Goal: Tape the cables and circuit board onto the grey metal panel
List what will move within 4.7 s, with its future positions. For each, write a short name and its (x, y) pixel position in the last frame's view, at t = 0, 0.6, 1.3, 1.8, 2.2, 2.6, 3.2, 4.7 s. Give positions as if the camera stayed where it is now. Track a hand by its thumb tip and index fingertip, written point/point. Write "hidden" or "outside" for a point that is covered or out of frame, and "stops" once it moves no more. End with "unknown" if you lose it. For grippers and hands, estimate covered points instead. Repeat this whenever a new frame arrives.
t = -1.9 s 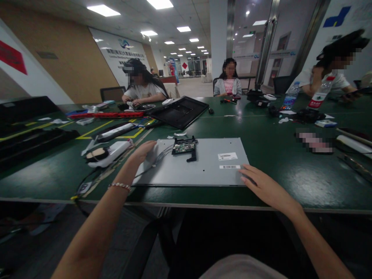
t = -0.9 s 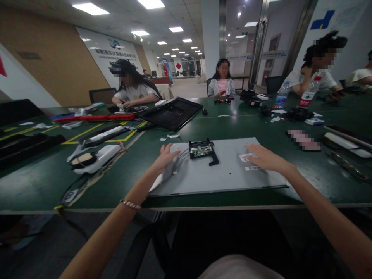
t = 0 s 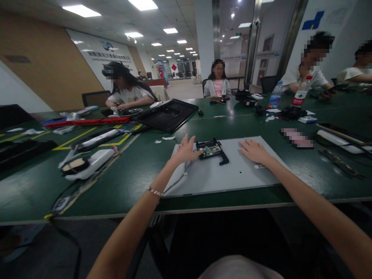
circuit board in black bracket with cables: (210, 150) (216, 153) (221, 159) stops
short white tape piece: (158, 141) (158, 141) (158, 141) (158, 141) (158, 141) hidden hidden (214, 147)
left hand: (203, 153)/(195, 138) (210, 163)/(209, 142) (212, 170)/(214, 143) (214, 172)/(216, 145) (179, 146)/(178, 138) (160, 142)/(161, 142) (172, 136)/(176, 134) (214, 146)/(218, 147)
right hand: (241, 149)/(240, 142) (241, 149)/(240, 143) (230, 159)/(226, 142) (229, 167)/(224, 147) (228, 166)/(223, 148) (228, 167)/(222, 148) (228, 167)/(222, 148) (229, 167)/(223, 145)

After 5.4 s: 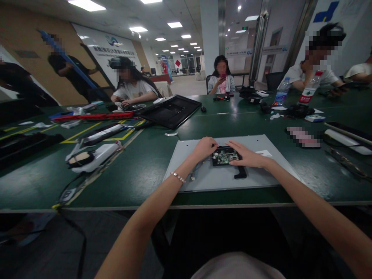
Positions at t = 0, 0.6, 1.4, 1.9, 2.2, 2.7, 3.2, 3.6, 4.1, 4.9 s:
long white tape strip: (171, 134) (171, 134) (170, 135) (188, 139) (203, 143) (237, 152) (240, 161) stops
left hand: (217, 146)/(219, 147) (218, 146)/(219, 147) (186, 135)/(182, 136) (196, 127)/(200, 121) (227, 145)/(237, 139) (234, 148)/(239, 143) (228, 168)/(234, 159) (248, 177)/(246, 166) (246, 178)/(245, 165) (244, 179)/(241, 165)
right hand: (231, 164)/(225, 143) (230, 164)/(225, 143) (230, 163)/(225, 142) (230, 154)/(227, 137) (239, 136)/(232, 136) (238, 144)/(237, 147) (246, 157)/(249, 161) (247, 160)/(249, 165) (247, 171)/(238, 163) (258, 172)/(251, 161)

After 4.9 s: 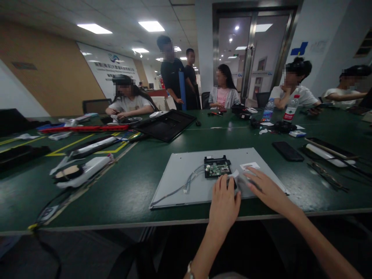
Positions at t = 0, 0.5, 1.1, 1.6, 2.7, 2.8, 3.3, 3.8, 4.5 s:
smartphone: (288, 151) (288, 151) (287, 150) (287, 149) (300, 159) (301, 159) (315, 156) (324, 155) (326, 155)
left hand: (237, 193)/(234, 178) (236, 192)/(233, 176) (236, 191)/(233, 175) (236, 191)/(233, 175) (286, 169)/(287, 168) (286, 167)/(287, 165) (291, 168)/(290, 161) (290, 169)/(290, 161) (300, 177)/(301, 168)

